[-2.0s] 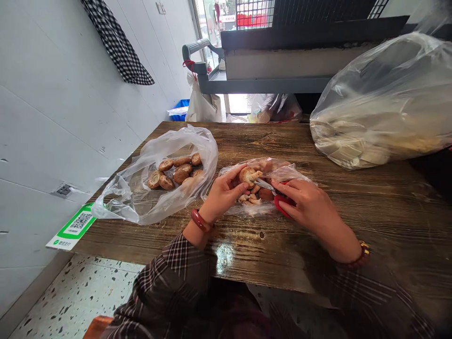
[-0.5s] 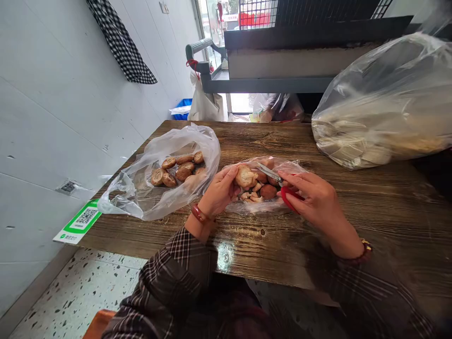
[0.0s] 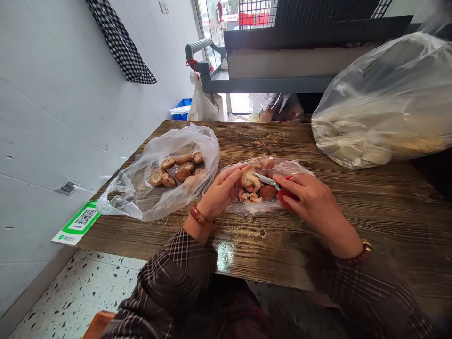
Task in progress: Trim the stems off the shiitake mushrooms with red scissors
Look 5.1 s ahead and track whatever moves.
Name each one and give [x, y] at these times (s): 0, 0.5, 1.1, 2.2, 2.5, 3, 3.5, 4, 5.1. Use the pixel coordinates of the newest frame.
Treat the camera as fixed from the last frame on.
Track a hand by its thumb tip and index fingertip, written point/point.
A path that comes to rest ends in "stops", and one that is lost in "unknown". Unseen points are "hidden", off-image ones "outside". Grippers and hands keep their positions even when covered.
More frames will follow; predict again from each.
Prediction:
red-handled scissors: [278, 187] [278, 188] [274, 193] [275, 192] [275, 191] [273, 192] [284, 183] [285, 179] [290, 174]
shiitake mushroom: [249, 180] [245, 176] [242, 185] [246, 177] [249, 176] [250, 175] [248, 173] [266, 191] [179, 158]
left hand: [245, 172]/[251, 168] [242, 167]/[253, 168] [243, 166]/[246, 191] [243, 169]/[249, 170] [248, 174]/[252, 167] [248, 175]/[251, 168] [243, 169]/[247, 166] [267, 192]/[271, 181] [181, 164]/[179, 150]
right hand: [284, 191]/[273, 179] [282, 193]/[272, 179] [279, 199]/[267, 188] [279, 197]/[270, 185] [279, 196]/[271, 185] [279, 196]/[269, 185] [276, 193]/[276, 175] [275, 189]/[279, 169] [281, 185]/[286, 163]

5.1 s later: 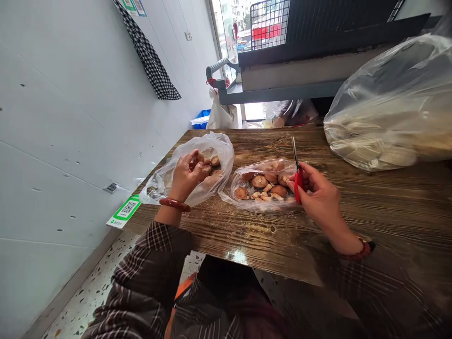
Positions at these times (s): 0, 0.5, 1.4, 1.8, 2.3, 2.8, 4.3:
red-handled scissors: [297, 173] [298, 172] [291, 176] [290, 179] [294, 177] hidden [283, 188]
shiitake mushroom: [200, 160] [218, 161] stops
shiitake mushroom: [259, 181] [259, 181] [262, 182] [263, 177] [262, 178] [253, 171] [256, 171]
left hand: [202, 164]/[200, 153] [258, 184]/[263, 183] [262, 188]/[261, 184] [264, 183]/[261, 175] [266, 189]/[266, 168] [259, 176]/[256, 162] [258, 175]/[258, 162]
right hand: [290, 183]/[294, 163] [291, 181]/[295, 161] [285, 186]/[286, 167] [283, 188]/[285, 168] [288, 185]/[290, 167] unknown

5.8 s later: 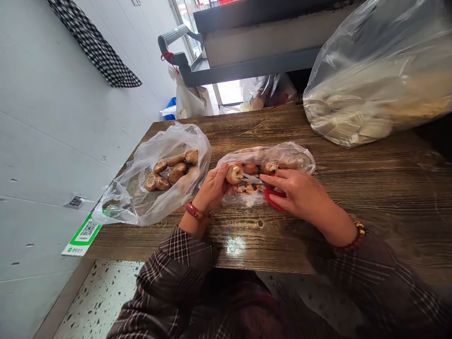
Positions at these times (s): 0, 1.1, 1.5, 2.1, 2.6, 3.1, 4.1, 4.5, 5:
shiitake mushroom: [234, 174] [236, 178] [233, 169] [238, 167] [236, 167] [235, 167] [231, 164] [229, 162] [237, 168]
left hand: [231, 161]/[244, 167] [234, 167]/[243, 166] [231, 167]/[235, 159] [238, 174]/[237, 161] [237, 174]/[235, 160] [234, 173]/[235, 155] [229, 169]/[228, 153] [227, 168]/[228, 152] [235, 175]/[239, 154]

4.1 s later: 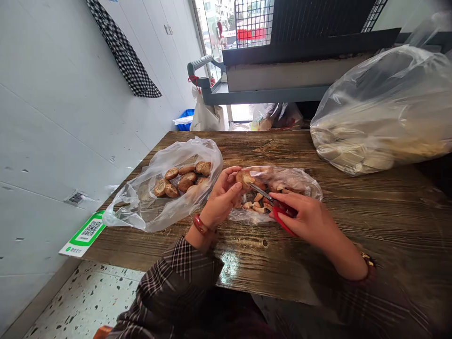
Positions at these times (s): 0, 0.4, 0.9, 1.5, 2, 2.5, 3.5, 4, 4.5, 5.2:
red-handled scissors: [273, 202] [274, 200] [276, 202] [274, 204] [283, 186] [278, 192] [299, 182] stops
shiitake mushroom: [245, 180] [243, 177] [250, 184] [253, 185] [257, 191] [269, 203] [211, 168] [178, 176] hidden hidden
left hand: [243, 184]/[242, 169] [241, 183]/[242, 168] [249, 190]/[252, 171] [250, 190]/[253, 174] [252, 187]/[261, 181] [264, 198]/[273, 192] [206, 169]/[210, 157] [186, 174]/[187, 162] [262, 199]/[267, 196] [234, 209]/[239, 194]
right hand: [273, 211]/[267, 196] [277, 210]/[270, 195] [279, 211]/[271, 195] [279, 210]/[268, 198] [277, 199]/[277, 177] [274, 201]/[271, 184] [286, 186]/[290, 170] stops

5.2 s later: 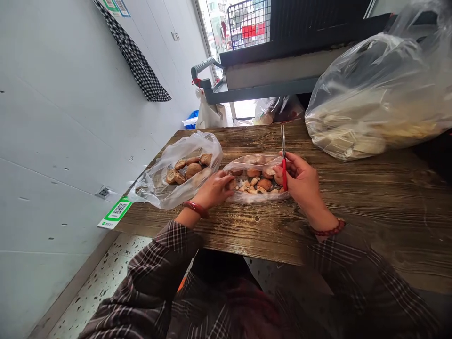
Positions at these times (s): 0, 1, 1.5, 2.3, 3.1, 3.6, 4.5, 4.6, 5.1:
red-handled scissors: [284, 162] [263, 181] [263, 183] [263, 187] [264, 187] [263, 189] [267, 183] stops
shiitake mushroom: [231, 185] [229, 166] [231, 164] [235, 169] stops
left hand: [231, 192]/[236, 180] [225, 164]/[234, 159] [233, 171]/[238, 159] [235, 175]/[243, 165] [235, 174]/[237, 163] [243, 183]/[240, 162] [232, 169]/[238, 165] [230, 168]/[239, 166] [236, 175]/[242, 165]
right hand: [271, 168]/[276, 154] [262, 190]/[254, 174] [266, 190]/[259, 177] [265, 192]/[258, 180] [265, 191]/[257, 180] [262, 194]/[256, 186] [268, 187]/[261, 176] stops

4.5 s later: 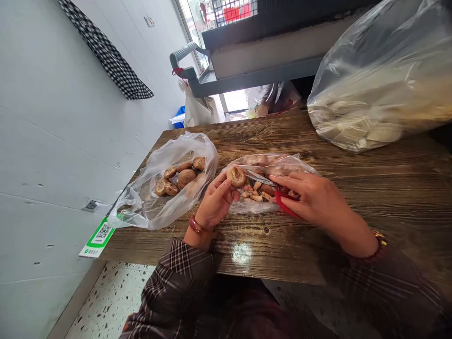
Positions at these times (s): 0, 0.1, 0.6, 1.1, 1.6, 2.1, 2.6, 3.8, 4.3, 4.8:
red-handled scissors: [276, 189] [274, 189] [274, 190] [273, 193] [273, 197] [283, 181] [273, 177] [295, 164] stops
shiitake mushroom: [236, 177] [235, 178] [237, 180] [245, 183] [247, 185] [241, 181] [256, 194] [241, 185] [180, 168] [188, 163]
left hand: [234, 179]/[239, 171] [232, 178]/[240, 171] [240, 186]/[244, 171] [238, 181]/[247, 175] [241, 181]/[251, 183] [238, 182]/[244, 172] [259, 208]/[261, 182] [241, 185]/[247, 172] [187, 175]/[179, 157] [262, 194]/[272, 188]
right hand: [278, 194]/[268, 181] [278, 193]/[268, 180] [278, 194]/[268, 183] [276, 198]/[267, 188] [277, 200]/[268, 191] [276, 187]/[271, 173] [264, 192]/[265, 170] [279, 175]/[287, 155] [283, 177]/[288, 154] [285, 173]/[288, 152]

